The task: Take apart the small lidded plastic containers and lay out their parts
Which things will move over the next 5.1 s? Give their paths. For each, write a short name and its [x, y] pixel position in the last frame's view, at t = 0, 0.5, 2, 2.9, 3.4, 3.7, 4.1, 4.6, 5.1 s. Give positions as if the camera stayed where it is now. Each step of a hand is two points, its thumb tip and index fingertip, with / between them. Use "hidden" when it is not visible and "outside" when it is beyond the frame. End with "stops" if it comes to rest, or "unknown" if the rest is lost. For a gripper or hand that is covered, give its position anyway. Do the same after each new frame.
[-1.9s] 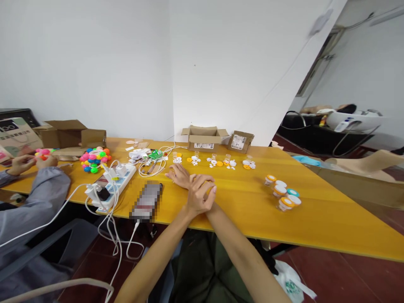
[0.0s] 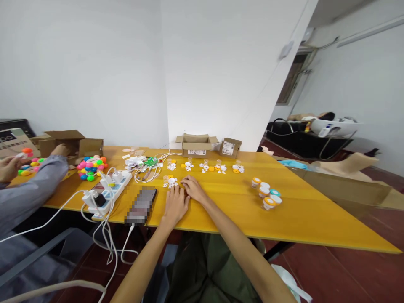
small container with white and orange lid: [256, 182] [256, 182] hidden hidden [220, 184] [209, 184] stops
left hand: [186, 196]/[184, 191] [191, 198]/[191, 195] [195, 197]/[194, 195] [200, 197]/[200, 195] [209, 193]/[208, 186] [212, 189]/[211, 187] [210, 190]/[210, 188] [209, 190]/[210, 188] [210, 188]/[210, 183]
right hand: [183, 184]/[177, 185] [189, 188]/[183, 187] [250, 179]/[253, 180] [256, 187]/[259, 186] [219, 182]/[217, 179] [206, 186]/[206, 184] [205, 188]/[206, 185] [206, 186]/[207, 185] [209, 185]/[208, 184]

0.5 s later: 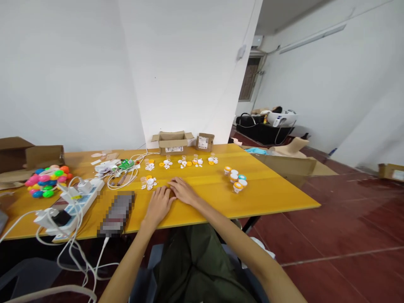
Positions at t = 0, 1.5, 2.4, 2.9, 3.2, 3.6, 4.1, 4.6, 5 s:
small container with white and orange lid: [227, 171] hidden hidden [198, 178] [187, 180] stops
left hand: [172, 197]/[171, 193] [175, 195]/[175, 193] [180, 194]/[181, 192] [188, 189]/[188, 182] [191, 185]/[190, 183] [189, 186]/[189, 184] [188, 186]/[189, 184] [189, 184]/[188, 179] [188, 183]/[188, 180]
right hand: [169, 187]/[163, 188] [223, 170]/[226, 171] [228, 176]/[231, 175] [197, 176]/[195, 174] [185, 183]/[185, 180] [184, 185]/[186, 182] [185, 183]/[186, 182] stops

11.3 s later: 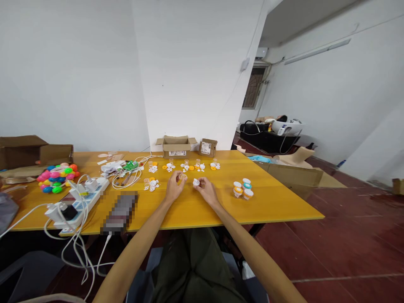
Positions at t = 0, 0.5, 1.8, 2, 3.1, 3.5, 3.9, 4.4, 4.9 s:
left hand: [186, 178]/[184, 175] [185, 184]/[184, 182] [191, 180]/[191, 177] [193, 185]/[195, 184] stops
right hand: [192, 186]/[195, 183] [192, 186]/[195, 183] [191, 187]/[193, 184] [191, 186]/[193, 183] [190, 187]/[188, 182] stops

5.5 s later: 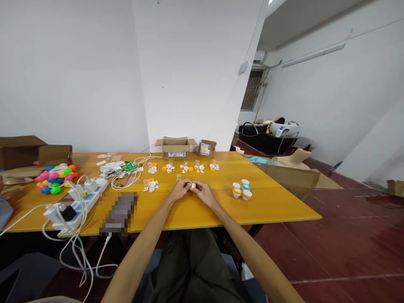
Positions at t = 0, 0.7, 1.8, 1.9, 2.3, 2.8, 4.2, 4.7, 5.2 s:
left hand: [191, 186]/[193, 187] [190, 181]/[192, 182] [190, 183]/[189, 179] [190, 183]/[189, 180] [196, 187]/[192, 183] [196, 187]/[193, 182] [192, 182]/[189, 179] [192, 182]/[189, 180] unknown
right hand: [189, 189]/[187, 186] [192, 187]/[191, 183] [200, 187]/[197, 184] [199, 187]/[197, 184] [194, 183]/[192, 185] [195, 182]/[193, 188] [183, 254]/[199, 278] unknown

